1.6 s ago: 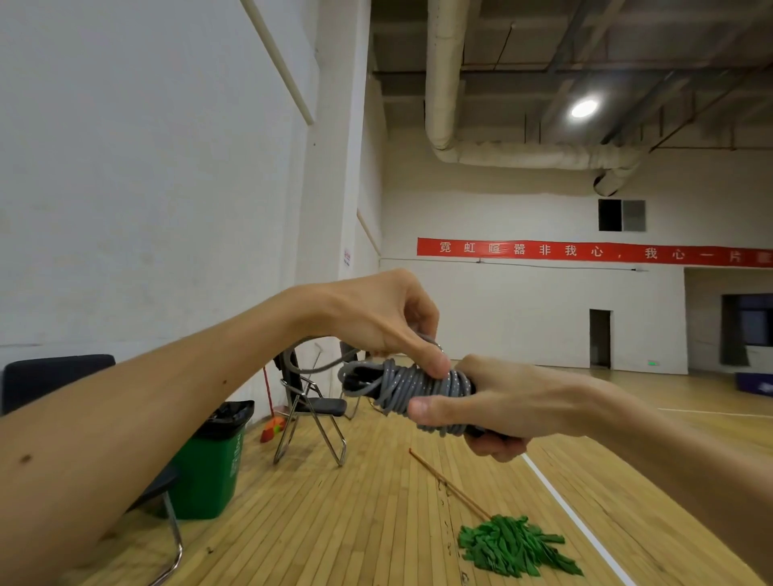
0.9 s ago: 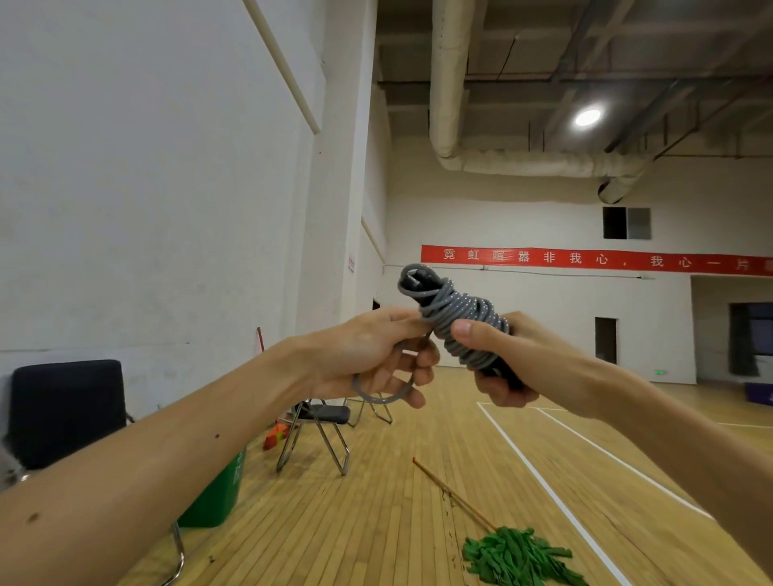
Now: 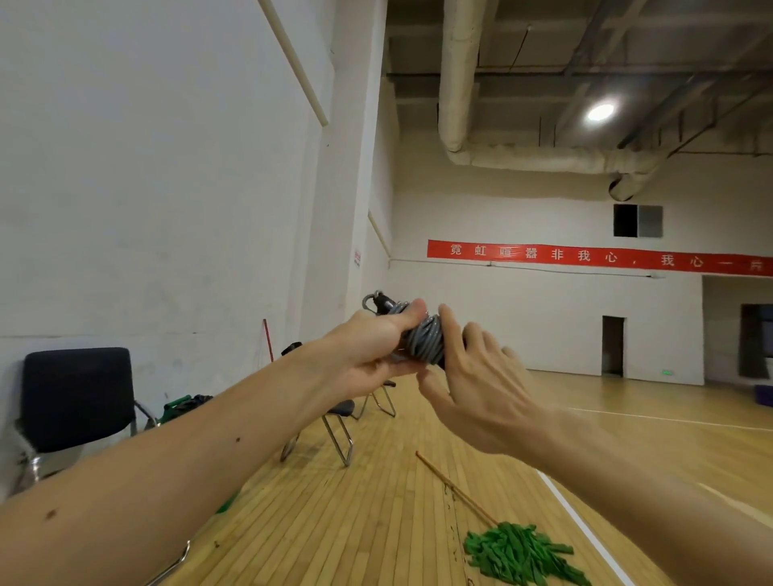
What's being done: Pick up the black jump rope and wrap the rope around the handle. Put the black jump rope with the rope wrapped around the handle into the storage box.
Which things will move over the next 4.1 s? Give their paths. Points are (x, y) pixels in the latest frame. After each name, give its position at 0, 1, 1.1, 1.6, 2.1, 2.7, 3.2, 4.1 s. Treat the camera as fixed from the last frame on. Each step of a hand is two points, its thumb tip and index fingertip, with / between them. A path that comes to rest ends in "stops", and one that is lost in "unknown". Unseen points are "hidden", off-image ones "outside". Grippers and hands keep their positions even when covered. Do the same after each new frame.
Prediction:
grey-corded jump rope with black handles: (419, 337) outside outside outside outside outside hidden hidden
grey-corded jump rope with black handles: hidden outside outside outside outside outside outside (443, 497)
left hand: (427, 303)/(430, 325) outside outside outside outside outside outside (428, 436)/(439, 456)
right hand: (420, 360)/(443, 293) outside outside outside outside outside outside (430, 479)/(432, 490)

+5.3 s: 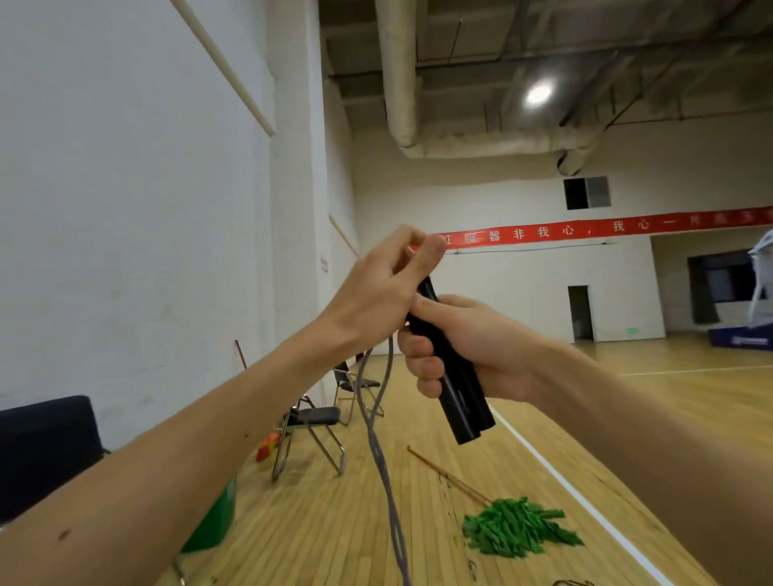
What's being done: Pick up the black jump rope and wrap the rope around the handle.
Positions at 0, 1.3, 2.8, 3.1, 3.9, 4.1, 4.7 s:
grey-corded jump rope with black handles: (443, 356) (418, 535) outside outside outside outside outside
left hand: (444, 231)/(436, 265) (384, 462)/(378, 492) outside outside (452, 583)/outside outside outside
right hand: (398, 290)/(404, 322) (376, 552)/(391, 574) outside outside outside outside outside

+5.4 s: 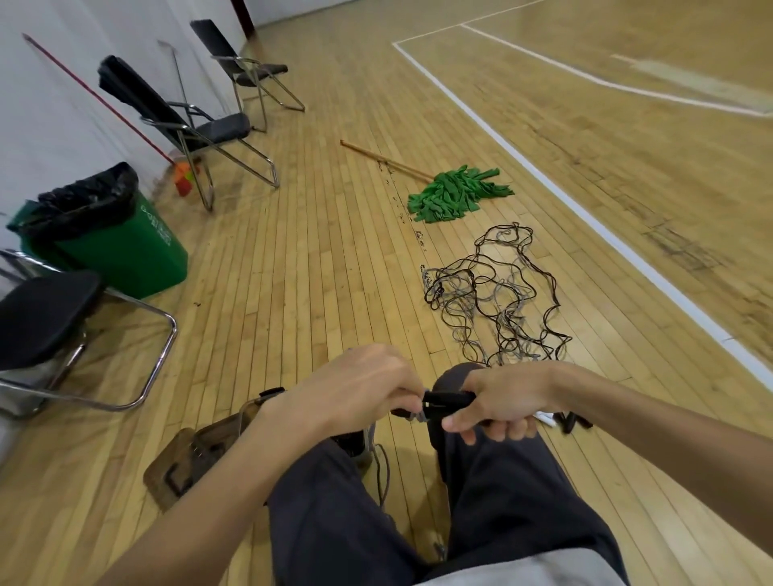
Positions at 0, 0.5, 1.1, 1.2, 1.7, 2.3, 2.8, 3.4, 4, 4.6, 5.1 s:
grey-corded jump rope with black handles: (443, 405) (438, 449) (421, 404) (423, 385) (438, 325) (446, 347) (438, 410) (422, 419) (420, 330) (439, 287) (434, 343)
left hand: (428, 399)/(423, 404) (435, 417)/(433, 417) (416, 365)/(427, 386) (407, 373)/(421, 384) (414, 351)/(422, 378) (421, 379)/(412, 380) (430, 404)/(425, 400) (433, 384)/(437, 384) (404, 319)/(405, 358) (424, 339)/(421, 352) (412, 352)/(393, 364)
right hand: (440, 425)/(472, 435) (451, 470)/(486, 478) (431, 438)/(453, 449) (426, 430)/(449, 423) (430, 360)/(450, 363) (438, 372)/(458, 374) (437, 436)/(458, 433) (435, 451)/(465, 444) (418, 357)/(426, 359) (434, 314)/(455, 318) (435, 366)/(445, 363)

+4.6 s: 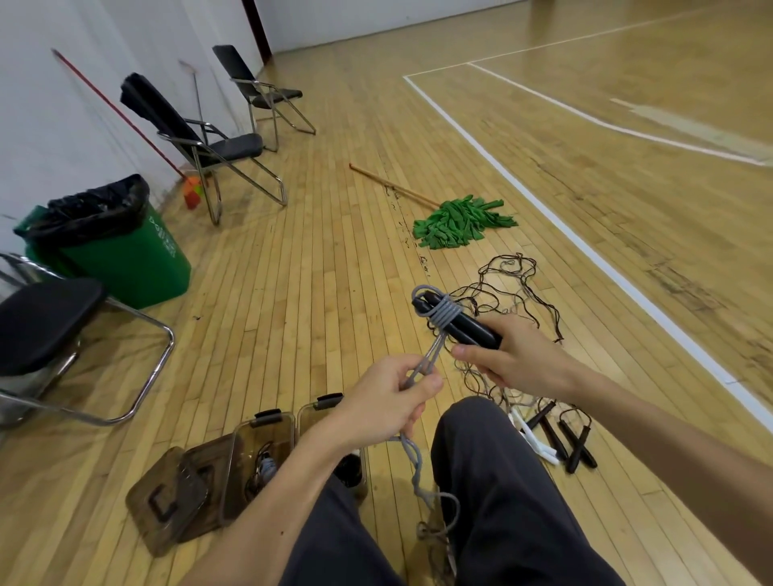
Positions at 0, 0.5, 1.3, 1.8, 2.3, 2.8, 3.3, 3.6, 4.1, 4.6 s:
grey-corded jump rope with black handles: (458, 323) (451, 380) (448, 448) (465, 360) (503, 273) (478, 321) (447, 403) (431, 435) (409, 442) (401, 441)
left hand: (441, 375)/(438, 389) (429, 389)/(409, 401) (479, 405)/(468, 424) (460, 359)/(492, 368) (456, 365)/(482, 370) (483, 383)/(475, 369) (449, 385)/(435, 380) (440, 376)/(431, 380) (436, 372)/(431, 390) (441, 362)/(443, 383)
right hand: (452, 350)/(472, 355) (450, 403)/(462, 400) (448, 451)/(491, 468) (467, 356)/(496, 399) (498, 277)/(510, 315) (472, 316)/(494, 347) (436, 363)/(469, 416) (420, 379)/(457, 456) (400, 455)/(443, 466) (396, 426)/(447, 471)

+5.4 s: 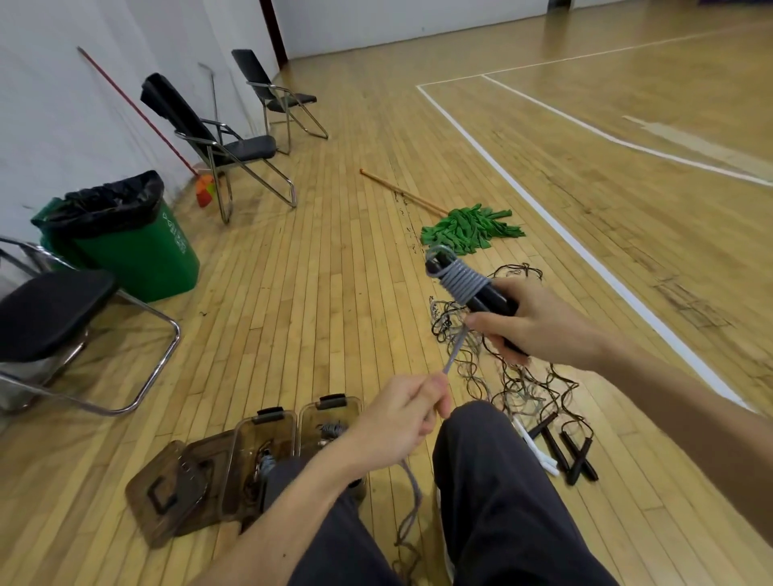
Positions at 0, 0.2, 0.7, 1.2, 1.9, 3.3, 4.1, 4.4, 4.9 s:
grey-corded jump rope with black handles: (473, 290) (474, 311) (464, 373) (435, 429) (417, 380) (439, 352) (420, 430) (412, 424) (423, 348)
left hand: (443, 372)/(447, 415) (451, 378)/(442, 418) (466, 379)/(436, 378) (459, 380)/(440, 382) (407, 388)/(414, 388) (418, 393)/(409, 388) (446, 389)/(442, 394) (450, 377)/(437, 397) (414, 346)/(439, 348)
right hand: (467, 317)/(475, 317) (473, 340)/(482, 337) (463, 397)/(484, 403) (445, 452)/(468, 454) (442, 425)/(430, 418) (441, 373)/(454, 380) (433, 458)/(468, 456) (418, 437)/(456, 452) (422, 358)/(432, 349)

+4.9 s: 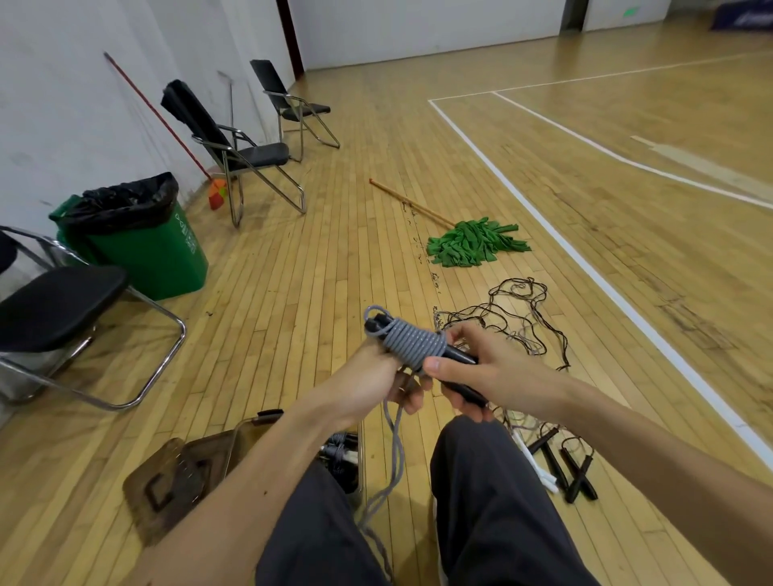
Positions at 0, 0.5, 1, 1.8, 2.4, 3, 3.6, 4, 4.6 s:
grey-corded jump rope with black handles: (425, 352) (454, 329) (439, 355) (413, 458) (399, 425) (403, 391) (440, 362) (426, 376) (403, 440)
left hand: (416, 349)/(441, 352) (440, 370)/(454, 384) (438, 382)/(420, 394) (435, 425)/(440, 422) (441, 383)/(433, 397) (412, 372)/(427, 381) (419, 405)/(431, 423) (428, 401)/(405, 415) (435, 409)/(422, 378)
right hand: (424, 360)/(434, 353) (449, 334)/(453, 354) (434, 363)/(445, 383) (420, 387)/(430, 478) (404, 481)/(419, 463) (401, 443)/(409, 388) (457, 411)/(446, 368) (433, 410)/(437, 378) (415, 476)/(402, 425)

